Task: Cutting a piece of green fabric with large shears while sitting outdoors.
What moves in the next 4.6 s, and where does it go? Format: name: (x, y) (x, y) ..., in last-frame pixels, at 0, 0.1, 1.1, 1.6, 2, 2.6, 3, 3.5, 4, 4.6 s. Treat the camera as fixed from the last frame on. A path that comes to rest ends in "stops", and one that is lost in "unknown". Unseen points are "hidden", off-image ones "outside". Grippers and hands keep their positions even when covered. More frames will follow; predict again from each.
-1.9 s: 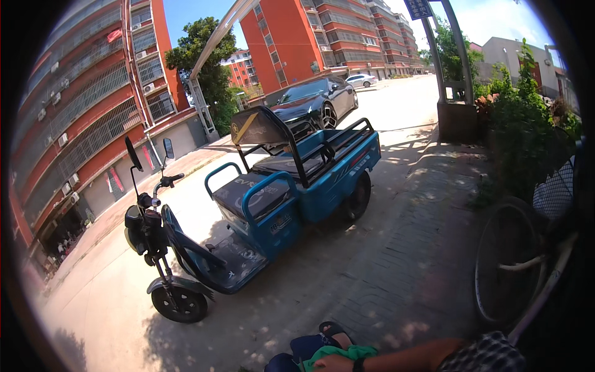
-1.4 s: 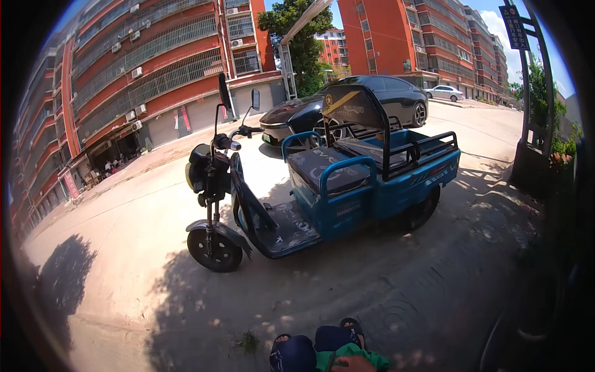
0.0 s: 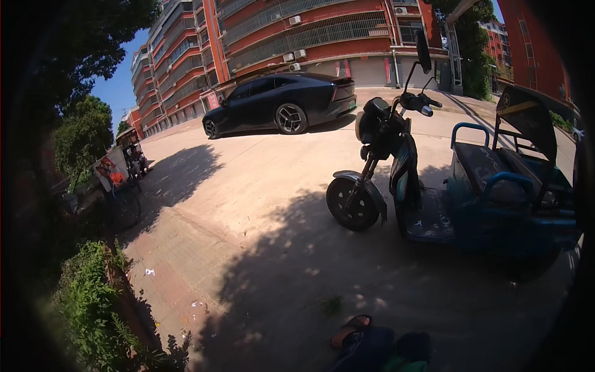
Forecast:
green fabric: (405, 365) (404, 364) (402, 370) outside outside outside outside outside outside outside

